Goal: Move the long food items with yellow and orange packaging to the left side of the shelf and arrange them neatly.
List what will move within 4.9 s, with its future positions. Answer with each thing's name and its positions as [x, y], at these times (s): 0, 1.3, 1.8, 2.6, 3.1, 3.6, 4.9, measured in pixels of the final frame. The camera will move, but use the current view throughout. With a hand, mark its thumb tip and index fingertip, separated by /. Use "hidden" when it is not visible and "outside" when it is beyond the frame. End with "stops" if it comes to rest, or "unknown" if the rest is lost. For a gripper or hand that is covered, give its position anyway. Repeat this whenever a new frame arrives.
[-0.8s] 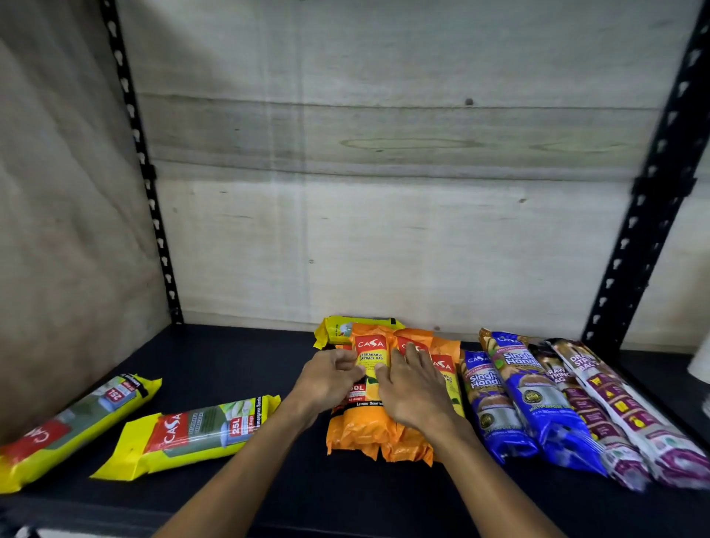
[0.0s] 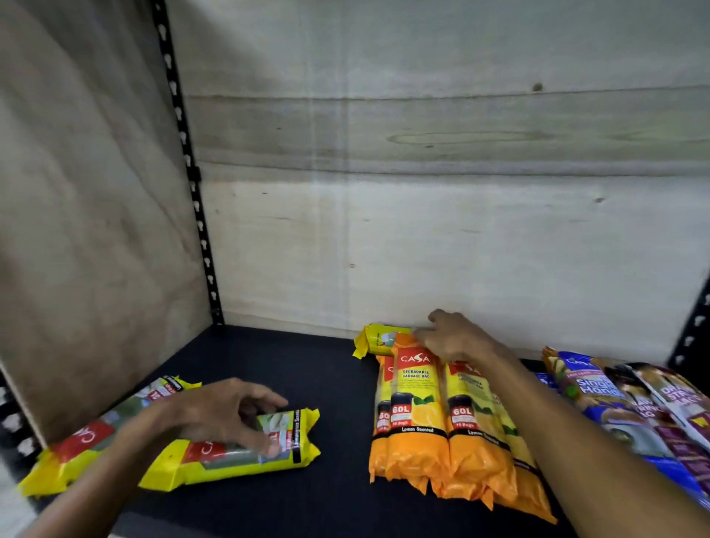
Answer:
yellow garbage bag pack: [233, 451] [272, 389] [260, 387] [298, 388] [303, 400] [285, 420] [285, 420]
yellow garbage bag pack: [388, 338] [351, 342] [316, 351] [337, 398] [343, 407] [338, 410] [332, 430]
yellow garbage bag pack: [109, 430] [109, 430] [109, 430] [109, 430] [109, 430] [128, 419] [332, 373]
left hand: [280, 455]/[291, 408] [275, 398]/[309, 382] [281, 387]/[262, 353] [308, 395]/[305, 367] [306, 387]/[297, 368] [162, 425]/[157, 369] [318, 370]/[328, 380]
right hand: [409, 330]/[431, 321] [368, 342]/[376, 339] [314, 366]/[319, 331] [315, 395]/[352, 405] [325, 410]/[352, 410] [312, 399]/[340, 382] [319, 385]/[338, 378]

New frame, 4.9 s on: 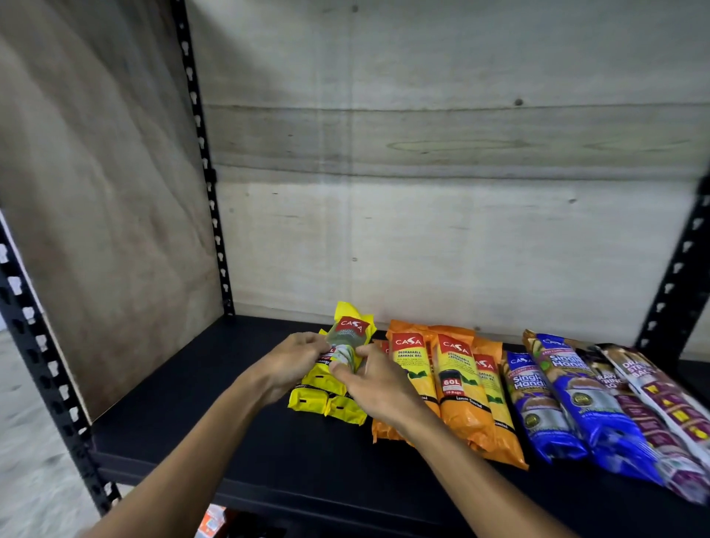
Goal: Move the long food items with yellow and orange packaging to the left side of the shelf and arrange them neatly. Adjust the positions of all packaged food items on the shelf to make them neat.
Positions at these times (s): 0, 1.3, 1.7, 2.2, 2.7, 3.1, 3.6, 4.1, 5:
yellow garbage bag pack: [311, 393] [311, 393] [285, 378] [286, 386] stops
yellow garbage bag pack: [349, 404] [349, 404] [328, 370] stops
yellow garbage bag pack: [342, 348] [326, 346] [306, 342] stops
bunch of orange garbage bag packs: [446, 388] [446, 388] [446, 388] [436, 390] [405, 374] stops
bunch of blue packs: [566, 402] [566, 402] [566, 402] [566, 402] [566, 402] [574, 403] [553, 394] [531, 382] [533, 382]
bunch of purple and white packs: [655, 410] [655, 410] [655, 410] [655, 410] [655, 410] [655, 410] [655, 410] [655, 410] outside
left hand: [328, 349]/[336, 358] [315, 344]/[324, 334] [294, 333]/[298, 320] [428, 372]/[410, 346] [394, 359]/[380, 331] [516, 374]/[501, 356] [539, 391]/[531, 392] [517, 380]/[511, 363] [690, 464]/[659, 442]
right hand: [331, 358]/[346, 354] [317, 357]/[333, 352] [316, 343]/[324, 347] [439, 372]/[461, 354] [408, 354]/[430, 339] [553, 345]/[571, 352] [540, 355]/[557, 349] [519, 344]/[533, 355] [666, 388]/[664, 400]

